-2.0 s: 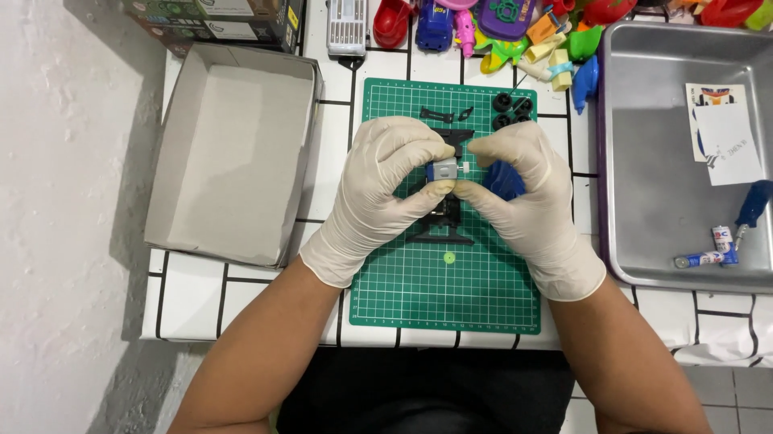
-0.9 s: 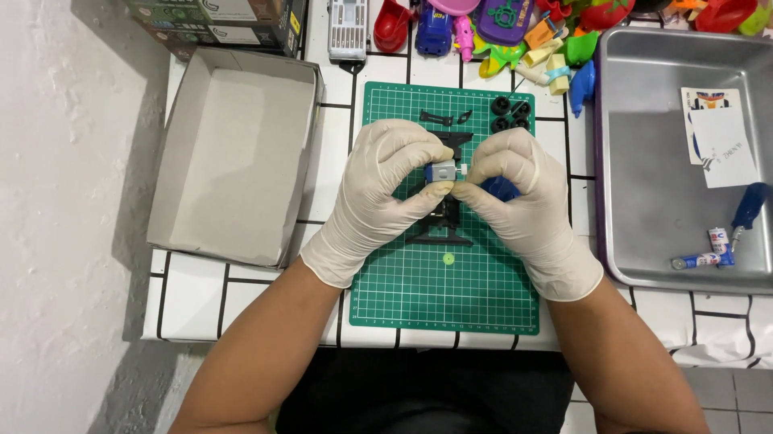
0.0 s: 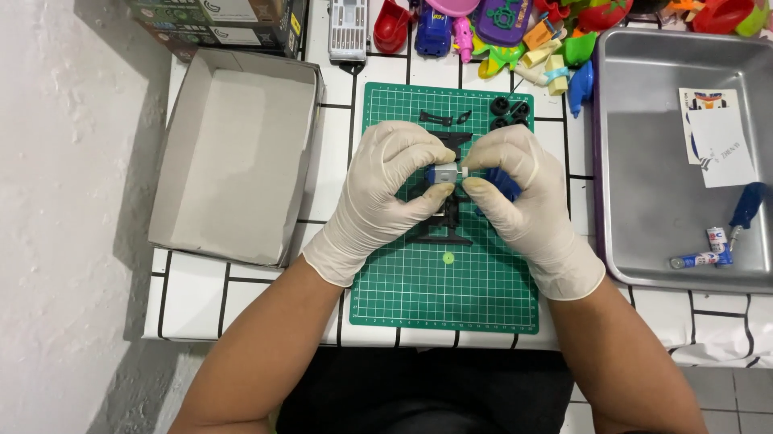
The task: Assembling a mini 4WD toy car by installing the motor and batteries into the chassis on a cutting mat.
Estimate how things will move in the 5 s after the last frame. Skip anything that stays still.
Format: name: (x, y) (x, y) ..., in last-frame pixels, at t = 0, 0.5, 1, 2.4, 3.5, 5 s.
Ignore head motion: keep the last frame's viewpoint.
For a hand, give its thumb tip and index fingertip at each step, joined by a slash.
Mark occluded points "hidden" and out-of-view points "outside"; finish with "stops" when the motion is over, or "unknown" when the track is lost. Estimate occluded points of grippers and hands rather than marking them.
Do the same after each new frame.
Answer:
small silver motor with blue end cap: (446, 174) (442, 170) (442, 171) (442, 171) (449, 174) (462, 169)
right hand: (462, 178)/(464, 169) (475, 173)/(464, 166) (480, 174)/(467, 174) (487, 178)/(462, 182) (450, 180)/(452, 162) (472, 167)/(475, 163)

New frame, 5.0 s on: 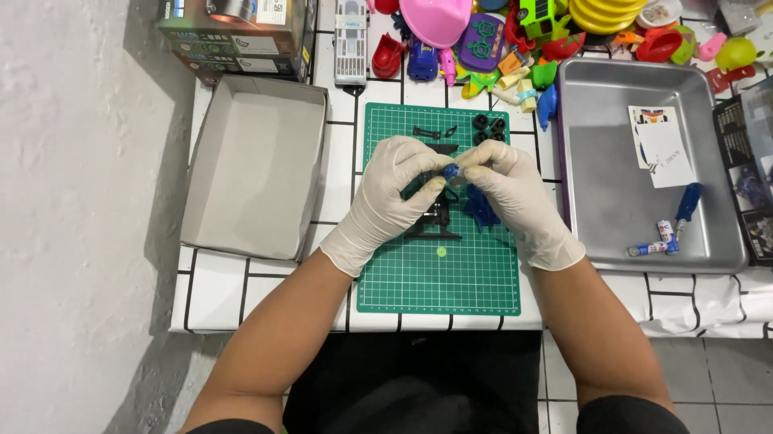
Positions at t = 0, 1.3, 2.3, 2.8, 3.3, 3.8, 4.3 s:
small silver motor with blue end cap: (452, 172) (435, 198) (431, 204) stops
left hand: (450, 178)/(453, 161) (417, 216)/(424, 171) (418, 223)/(417, 197) (418, 224)/(416, 198) (418, 223)/(417, 197) (418, 223)/(415, 197) (420, 222)/(417, 188)
right hand: (460, 171)/(462, 168) (439, 212)/(435, 191) (433, 215)/(428, 202) (429, 213)/(426, 201) stops

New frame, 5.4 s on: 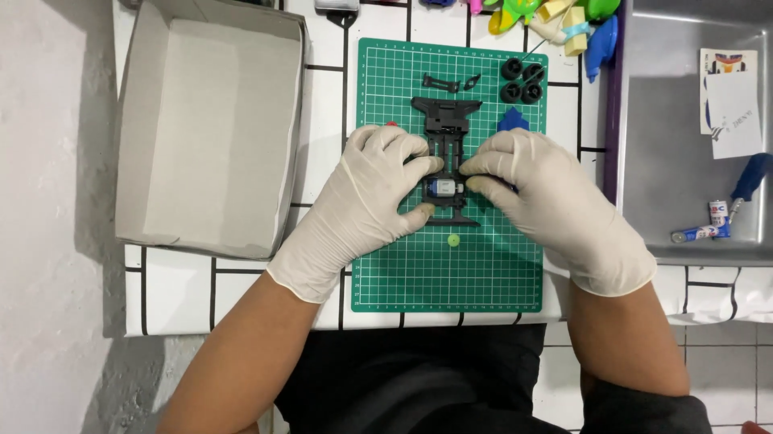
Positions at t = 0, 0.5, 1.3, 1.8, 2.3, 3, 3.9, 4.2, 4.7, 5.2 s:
blue and white AA battery: (720, 217) (720, 217) (720, 217) (720, 217) (720, 217) (724, 210) (754, 194) (580, 147) (469, 134) (497, 118)
blue and white AA battery: (694, 234) (694, 234) (694, 234) (694, 234) (694, 234) hidden (684, 189) (469, 120) (399, 89) (411, 98)
left hand: (433, 206)/(435, 164) (432, 206)/(438, 166) (433, 212)/(436, 180) (428, 163)/(427, 162) (490, 198)/(486, 202) (690, 222)/(677, 227) (691, 195)/(655, 208) (482, 128)/(458, 125) (396, 95)/(387, 97) (408, 111)/(396, 90)
right hand: (469, 179)/(461, 173) (448, 192)/(455, 186) (464, 175)/(463, 179) (467, 162)/(473, 165) (621, 190)/(615, 198) (729, 224)/(720, 223) (757, 199)/outside (575, 158)/(590, 113) (470, 143)/(455, 117) (497, 125)/(495, 92)

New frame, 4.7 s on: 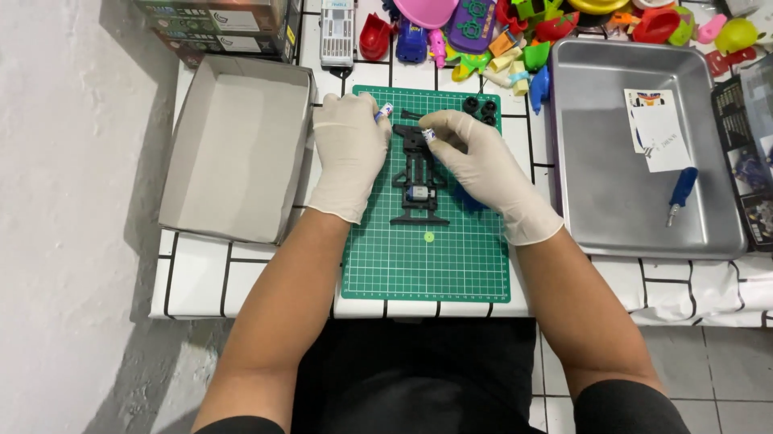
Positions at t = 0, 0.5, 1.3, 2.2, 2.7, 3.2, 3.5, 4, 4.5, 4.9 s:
blue and white AA battery: (431, 139) (451, 124) (437, 148) (433, 114) (420, 151) (413, 158) stops
left hand: (379, 119)/(373, 120) (388, 128)/(378, 113) (400, 151)/(396, 148) (429, 125)/(430, 126) (404, 140)/(414, 124) (406, 145)/(415, 127) (411, 146)/(417, 125) (411, 151)/(419, 133) (411, 157)/(416, 130) (410, 159)/(415, 130)
right hand: (431, 144)/(419, 125) (451, 130)/(445, 104) (433, 155)/(438, 125) (429, 135)/(435, 112) (426, 160)/(417, 142) (422, 172)/(415, 161) (427, 173)/(416, 167) (422, 172)/(413, 162) stops

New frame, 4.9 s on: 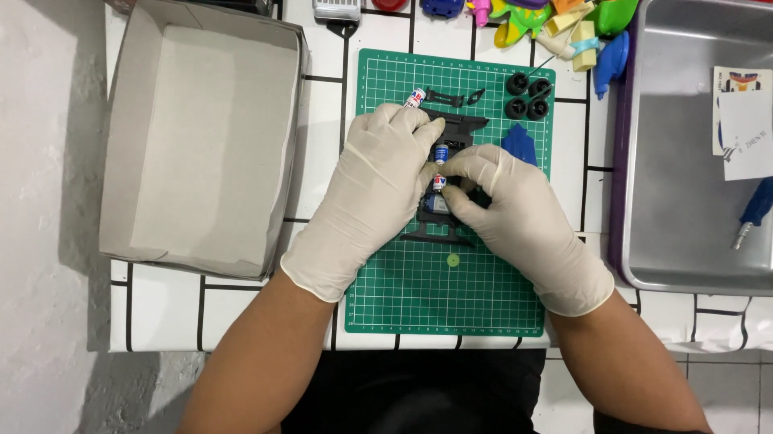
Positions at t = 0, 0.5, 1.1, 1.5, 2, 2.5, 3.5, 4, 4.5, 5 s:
blue and white AA battery: (412, 102) (413, 100) (413, 101) (416, 104) (405, 113) (440, 92) (488, 156) (463, 166) (457, 169) (457, 167)
left hand: (434, 164)/(443, 126) (437, 174)/(442, 124) (438, 175)/(442, 123) (432, 181)/(409, 85) (441, 175)/(382, 74) (444, 174)/(385, 65) (442, 171)/(446, 128) (442, 173)/(452, 132) (445, 172)/(452, 129) (451, 181)/(451, 118)
right hand: (452, 187)/(441, 171) (449, 185)/(439, 170) (449, 182)/(440, 174) (468, 162)/(454, 150) (420, 113)/(391, 91) (447, 94)/(441, 76) (477, 148)/(497, 124) (458, 157)/(471, 143) (466, 164)/(457, 144) (463, 175)/(474, 135)

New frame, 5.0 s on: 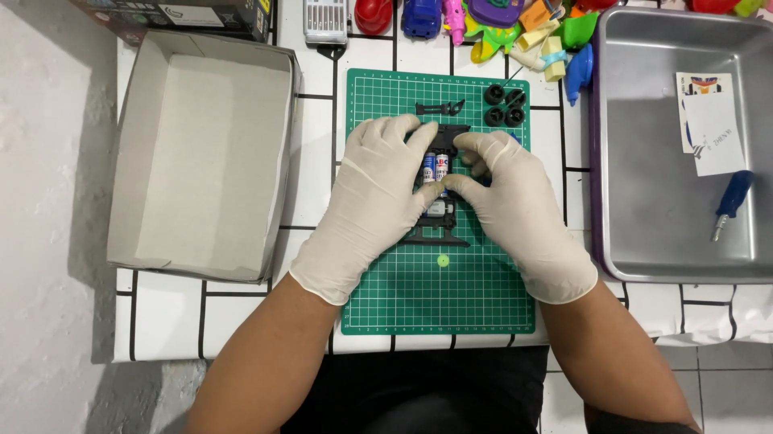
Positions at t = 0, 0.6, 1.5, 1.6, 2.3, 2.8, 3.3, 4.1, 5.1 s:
small silver motor with blue end cap: (435, 209) (435, 209) (447, 193) (445, 195) (452, 209) stops
black toy car chassis: (436, 183) (433, 182) (456, 157) (454, 157) (458, 172) stops
blue and white AA battery: (429, 172) (429, 172) (451, 157) (449, 158) (454, 170) stops
blue and white AA battery: (442, 172) (440, 172) (467, 159) (465, 158) (470, 171) stops
left hand: (438, 187)/(434, 127) (439, 195)/(406, 158) (480, 178)/(467, 120) (476, 178)/(461, 120) (480, 189)/(466, 160) (487, 192)/(480, 172) (484, 190)/(478, 168) (490, 189)/(481, 170) (483, 188)/(476, 168)
right hand: (449, 180)/(456, 142) (451, 183)/(461, 152) (460, 171)/(474, 138) (454, 171)/(467, 136) (479, 146)/(489, 128) (474, 146)/(486, 136) (474, 145)/(486, 135) (494, 142)/(497, 132) (474, 144)/(484, 128)

